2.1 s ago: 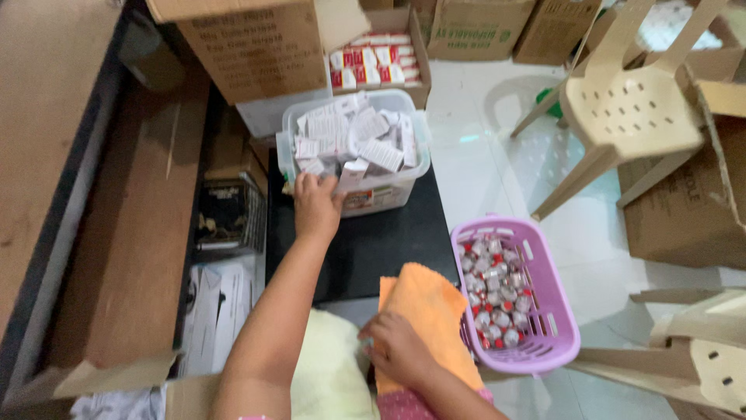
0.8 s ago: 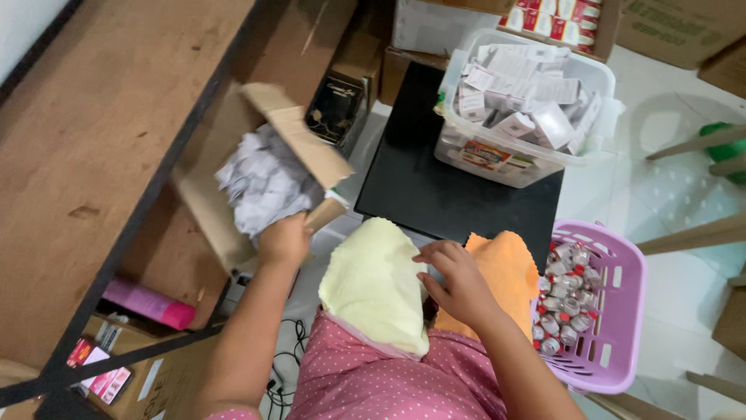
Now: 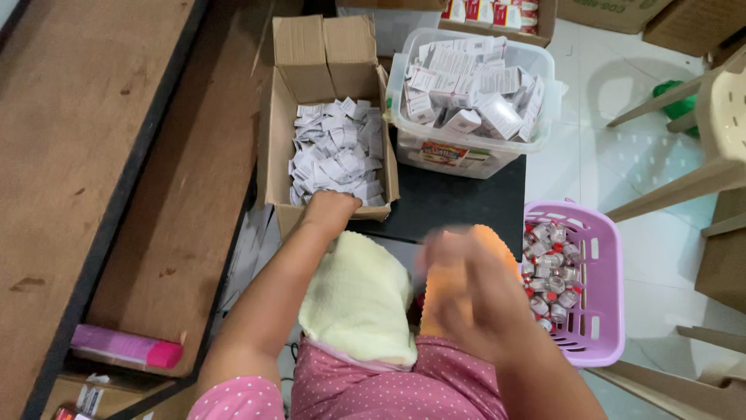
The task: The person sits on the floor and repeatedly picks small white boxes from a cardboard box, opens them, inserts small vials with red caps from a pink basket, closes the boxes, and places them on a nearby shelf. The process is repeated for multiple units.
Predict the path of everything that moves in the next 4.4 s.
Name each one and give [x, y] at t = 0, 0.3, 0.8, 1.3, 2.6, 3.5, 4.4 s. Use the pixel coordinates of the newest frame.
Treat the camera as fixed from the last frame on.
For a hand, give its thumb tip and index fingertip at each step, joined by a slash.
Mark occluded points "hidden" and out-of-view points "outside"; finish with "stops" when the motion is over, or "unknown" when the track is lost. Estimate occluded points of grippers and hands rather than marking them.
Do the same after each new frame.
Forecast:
open cardboard box of folded leaflets: [331, 146] [334, 136] [350, 125] [354, 125] [347, 123] stops
clear plastic tub of white cartons: [470, 98] [470, 92] [492, 102] [499, 101] stops
small white carton: hidden hidden hidden [517, 115] [443, 303] [440, 314] [425, 279]
left hand: [346, 207]/[353, 207] [345, 200]/[352, 202] [352, 191]/[359, 193] [385, 199]/[378, 162] [428, 314]/[444, 287] [433, 326]/[458, 319] [403, 265]/[423, 244]
right hand: [420, 301]/[428, 287] [462, 165]/[470, 134] [515, 155]/[523, 138] [517, 119]/[532, 99] [439, 328]/[454, 276] [471, 327]/[449, 283] [441, 334]/[446, 287]

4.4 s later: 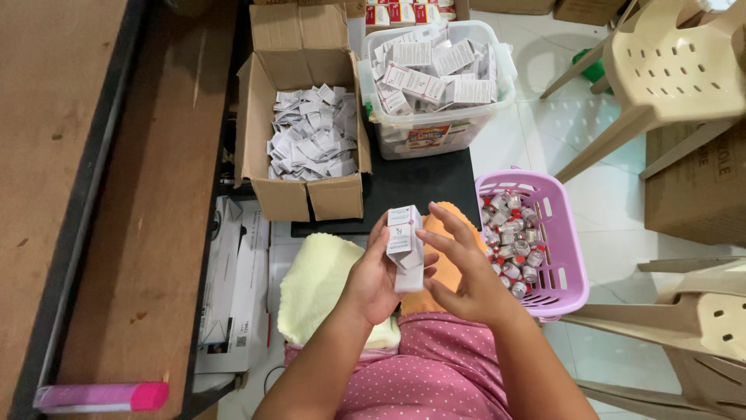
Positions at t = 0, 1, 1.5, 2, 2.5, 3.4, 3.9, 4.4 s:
small white carton: [404, 240] [407, 239] [385, 216] [345, 186] [313, 160] [311, 151] [324, 154] [344, 178]
folded white leaflet: hidden hidden hidden hidden hidden [349, 123] [344, 112] [345, 178]
left hand: [382, 231]/[396, 212] [409, 257]/[384, 247] [386, 236]/[394, 203] [355, 208]/[348, 178] [333, 179]/[319, 160] [309, 164]/[294, 152] [330, 173]/[302, 153] [350, 204]/[322, 173]
right hand: [428, 280]/[422, 233] [413, 258]/[422, 227] [402, 221]/[404, 208] [360, 182]/[360, 170] [320, 145]/[317, 136] [345, 131]/[338, 116] [354, 118]/[359, 97] [361, 169]/[348, 168]

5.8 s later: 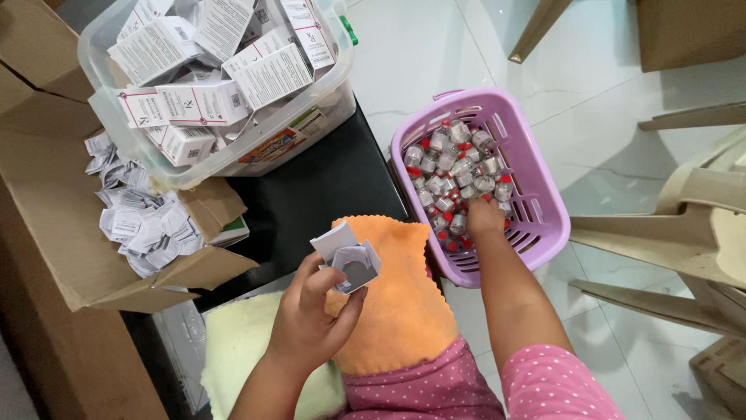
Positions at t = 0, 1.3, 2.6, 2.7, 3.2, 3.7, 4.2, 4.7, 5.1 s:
small white carton: [352, 264] outside outside outside outside outside outside outside outside
left hand: [362, 292]/[338, 274] outside outside outside outside outside outside outside outside
right hand: [475, 213]/[470, 207] outside outside outside outside/[172, 419] outside outside outside outside

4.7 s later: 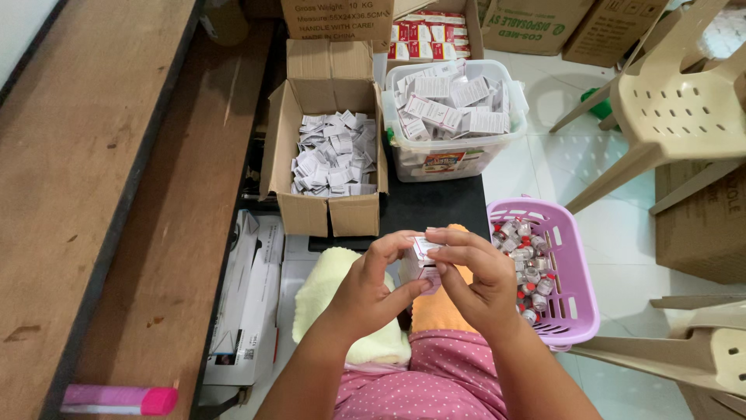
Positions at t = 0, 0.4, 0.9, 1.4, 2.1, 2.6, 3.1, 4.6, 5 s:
small white carton: [422, 264] [418, 255] [256, 237] outside outside hidden hidden hidden hidden
left hand: [429, 288]/[410, 242] [420, 279]/[411, 251] [265, 259]/[242, 235] outside outside outside [321, 186]/[317, 170] [402, 273]/[392, 249] [404, 272]/[397, 256]
right hand: [441, 262]/[434, 254] [427, 263]/[427, 255] [368, 275]/[369, 264] [318, 286]/[316, 276] [253, 320]/[244, 311] [260, 323]/[248, 315] [372, 235]/[359, 223] [415, 269]/[414, 233] [411, 269]/[416, 250]

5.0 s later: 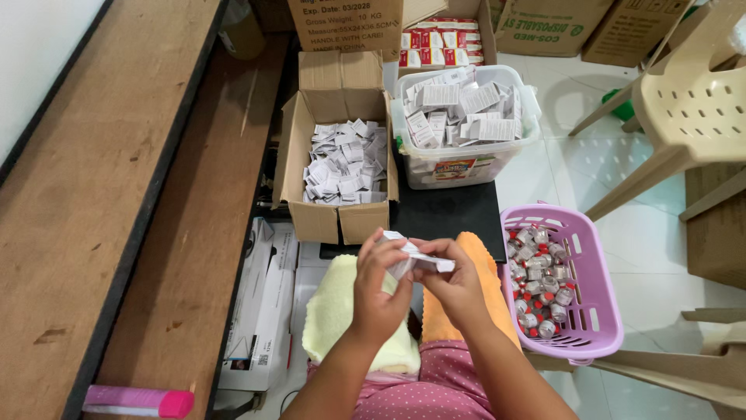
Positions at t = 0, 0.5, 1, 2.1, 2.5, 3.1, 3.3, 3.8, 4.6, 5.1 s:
small white carton: [410, 258] [399, 255] [413, 254] [356, 263] [352, 255] [381, 261] [382, 264] [393, 285] [508, 289] [502, 275]
folded white leaflet: hidden hidden hidden hidden [344, 174] [380, 253] [379, 252] hidden hidden hidden
left hand: [412, 271]/[405, 255] [413, 267]/[386, 237] [390, 258]/[387, 252] [363, 278]/[348, 248] [361, 271]/[345, 242] [394, 282]/[379, 243] [398, 283]/[381, 243] [409, 296]/[393, 262] [503, 306]/[505, 271] [503, 293]/[501, 259]
right hand: [420, 269]/[424, 250] [423, 265]/[427, 255] [440, 255]/[429, 243] [357, 187]/[343, 168] [344, 173]/[341, 169] [399, 245]/[383, 243] [394, 249]/[383, 244] [397, 268]/[390, 254] [530, 308]/[536, 305] [497, 314]/[513, 308]

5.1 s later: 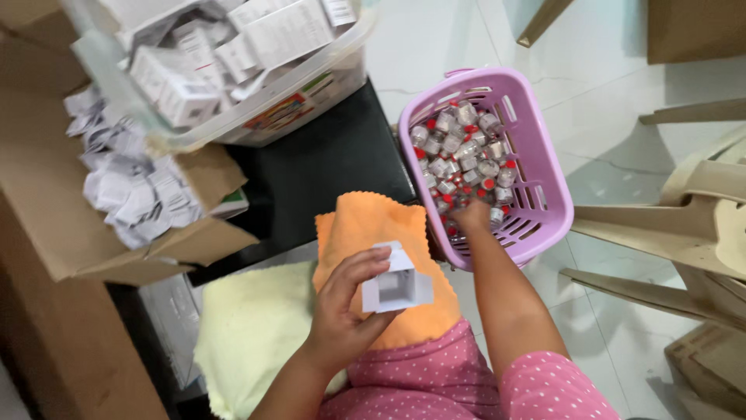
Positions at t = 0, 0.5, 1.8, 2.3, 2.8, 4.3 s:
small white carton: [396, 285] [326, 372] outside outside outside outside
left hand: [404, 306]/[387, 267] [345, 382]/[303, 366] outside outside outside outside
right hand: [450, 215]/[467, 198] outside outside outside outside outside

